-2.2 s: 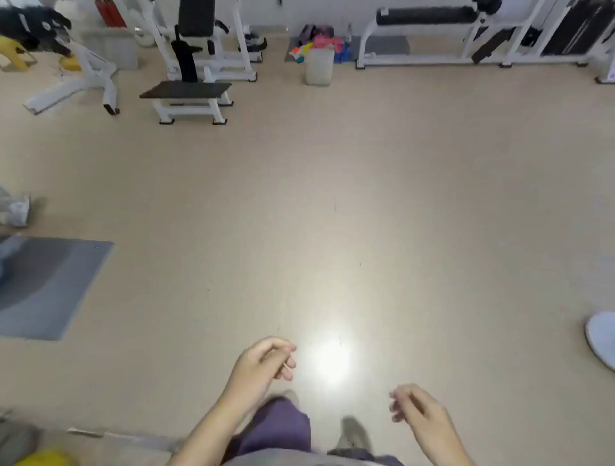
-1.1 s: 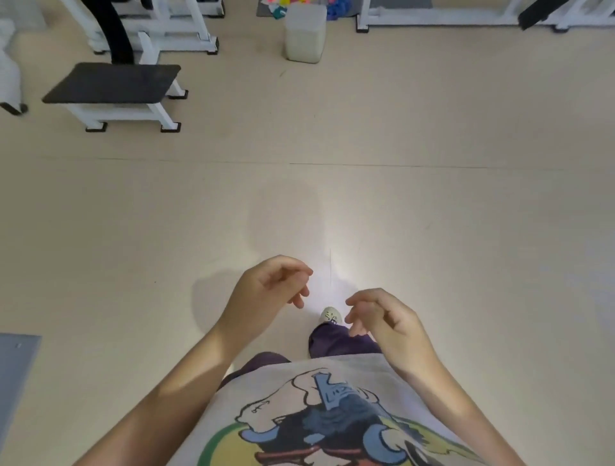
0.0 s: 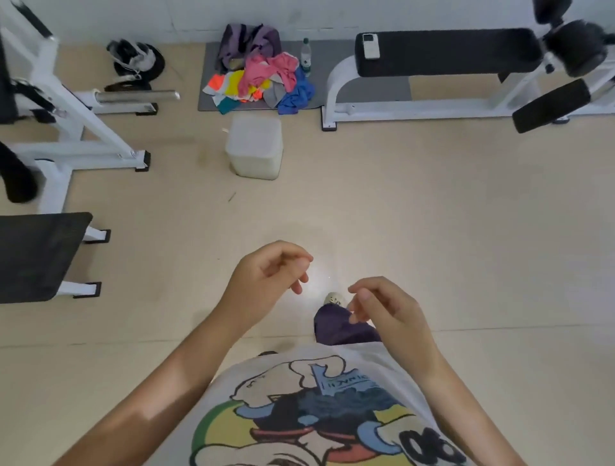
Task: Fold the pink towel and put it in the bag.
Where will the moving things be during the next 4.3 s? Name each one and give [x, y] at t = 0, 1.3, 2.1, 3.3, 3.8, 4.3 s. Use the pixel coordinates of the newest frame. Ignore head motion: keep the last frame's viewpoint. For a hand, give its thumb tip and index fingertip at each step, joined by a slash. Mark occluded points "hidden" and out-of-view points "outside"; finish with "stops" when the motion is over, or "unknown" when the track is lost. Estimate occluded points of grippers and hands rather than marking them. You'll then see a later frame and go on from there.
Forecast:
pink towel: [257, 73] [257, 73] [262, 66] [238, 22] [252, 34] [239, 32]
left hand: [302, 263]/[309, 265] outside [248, 28]/[248, 30] outside outside outside
right hand: [360, 293]/[351, 295] outside [268, 31]/[268, 30] outside outside outside

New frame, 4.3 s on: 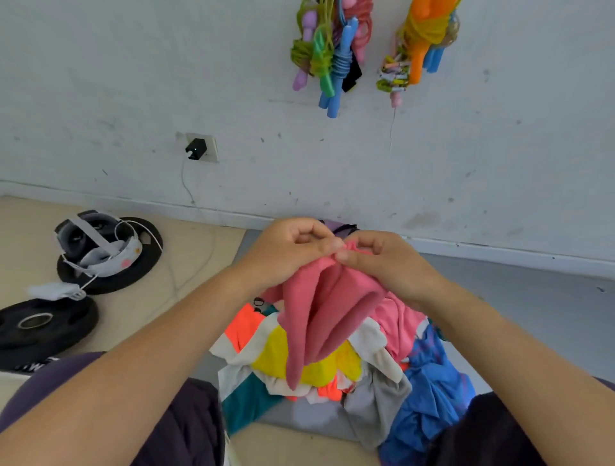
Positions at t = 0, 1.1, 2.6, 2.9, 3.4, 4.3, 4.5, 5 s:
pink towel: [322, 298] [359, 314] [352, 330] [342, 335] [381, 379] [381, 357] [375, 367] [361, 349]
left hand: [338, 243]/[334, 248] [340, 199]/[332, 217] [334, 255]/[332, 251] [347, 264]/[344, 261] [371, 277]/[368, 275] [377, 280]/[386, 281] [376, 301]/[387, 294] [352, 273]/[360, 274]
right hand: [332, 253]/[332, 253] [391, 261]/[394, 271] [378, 285]/[364, 267] [375, 286]/[377, 292] [364, 294]/[371, 292] [376, 285]/[398, 279] [381, 305]/[389, 279] [377, 318]/[380, 310]

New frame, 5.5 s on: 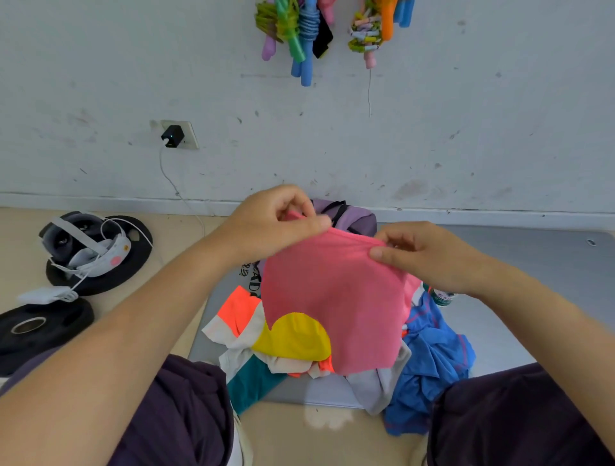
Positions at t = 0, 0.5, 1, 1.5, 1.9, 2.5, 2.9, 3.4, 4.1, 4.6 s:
pink towel: [336, 293] [340, 279] [346, 274] [336, 264] [344, 268] [350, 296] [356, 295] [330, 272] [351, 281] [365, 239]
left hand: [327, 220]/[316, 220] [288, 219]/[291, 224] [291, 241]/[293, 240] [265, 209]/[266, 212] [277, 209]/[275, 213] [342, 229]/[350, 232] [349, 229]/[362, 232] [317, 218]/[314, 208] [308, 206]/[307, 209] [342, 225]/[350, 225]
right hand: [369, 254]/[379, 265] [396, 256]/[396, 252] [411, 238]/[411, 236] [424, 227]/[426, 228] [402, 228]/[407, 229] [358, 241]/[359, 236] [358, 243]/[369, 240] [397, 234]/[395, 226] [382, 239]/[378, 224] [421, 180]/[394, 184]

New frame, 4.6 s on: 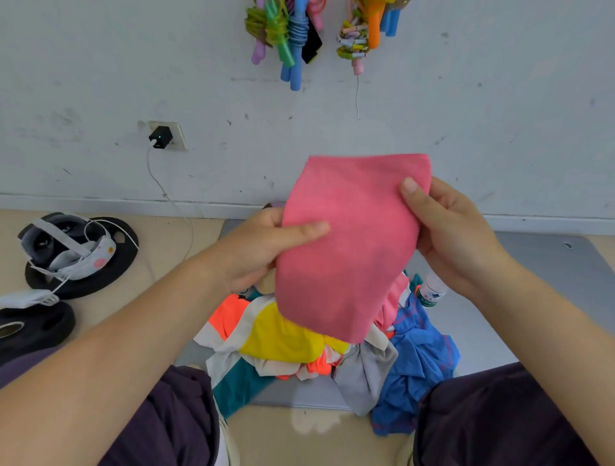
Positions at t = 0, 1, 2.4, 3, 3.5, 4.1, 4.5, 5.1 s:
pink towel: [351, 240] [336, 241] [344, 241] [322, 226] [357, 218] [306, 250] [325, 235] [290, 208]
purple duffel bag: [267, 279] [267, 279] [267, 279] [267, 279] [267, 279] [292, 224] [291, 218] [282, 222]
left hand: [328, 226]/[336, 226] [304, 227]/[306, 207] [314, 233]/[308, 222] [329, 208]/[340, 222] [321, 213]/[316, 221] [285, 268]/[274, 269] [277, 241]/[263, 232] [273, 249]/[264, 219]
right hand: [404, 183]/[378, 187] [375, 228]/[374, 210] [370, 235]/[370, 224] [329, 286]/[338, 256] [350, 211]/[345, 213] [301, 252]/[306, 252] [327, 235]/[334, 228] [296, 203]/[301, 200]

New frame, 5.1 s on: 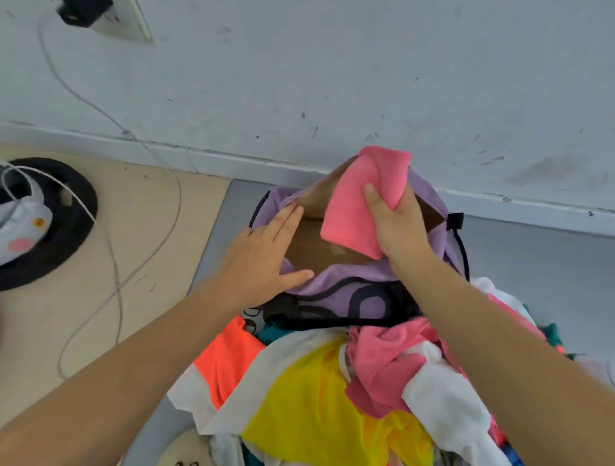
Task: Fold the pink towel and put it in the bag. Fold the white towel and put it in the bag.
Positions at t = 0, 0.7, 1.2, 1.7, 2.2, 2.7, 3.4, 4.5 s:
pink towel: [363, 202] [353, 226] [298, 241] [291, 235] hidden hidden hidden hidden
purple duffel bag: [351, 248] [348, 243] [344, 240] [345, 239] [361, 229] [354, 286] stops
left hand: [312, 269]/[298, 205] [291, 256]/[260, 194] [299, 268]/[271, 202] [301, 262]/[284, 208] [297, 212]/[281, 169] [432, 386]/[417, 353] unknown
right hand: [368, 183]/[377, 174] [358, 224]/[362, 214] [293, 242]/[299, 241] [333, 238]/[341, 239] [418, 208]/[429, 171] [448, 401]/[454, 396] unknown

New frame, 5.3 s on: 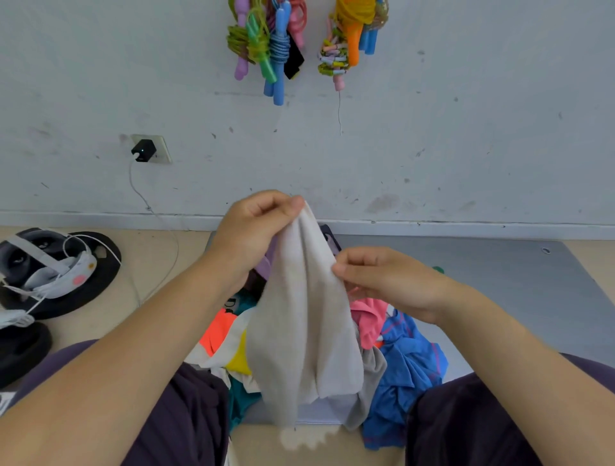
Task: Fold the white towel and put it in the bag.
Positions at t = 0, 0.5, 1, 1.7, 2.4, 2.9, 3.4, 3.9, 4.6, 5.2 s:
white towel: [303, 317] [353, 317] [320, 307] [322, 307] [312, 299] [303, 328] [333, 294] [324, 334] [315, 306] [345, 317]
left hand: [302, 201]/[303, 216] [343, 270]/[343, 257] [303, 227]/[303, 238] [259, 176]/[255, 212] [282, 202]/[267, 228] [329, 248]/[311, 262] [307, 260]/[315, 203] [320, 253]/[315, 261] [320, 242]/[321, 251] [335, 246]/[345, 250]
right hand: [333, 266]/[330, 280] [339, 265]/[327, 269] [343, 259]/[342, 272] [348, 252]/[348, 265] [350, 257]/[350, 263] [349, 259]/[346, 266] [354, 251]/[345, 231] [348, 259]/[349, 262] [335, 269]/[340, 273] [337, 249]/[350, 252]

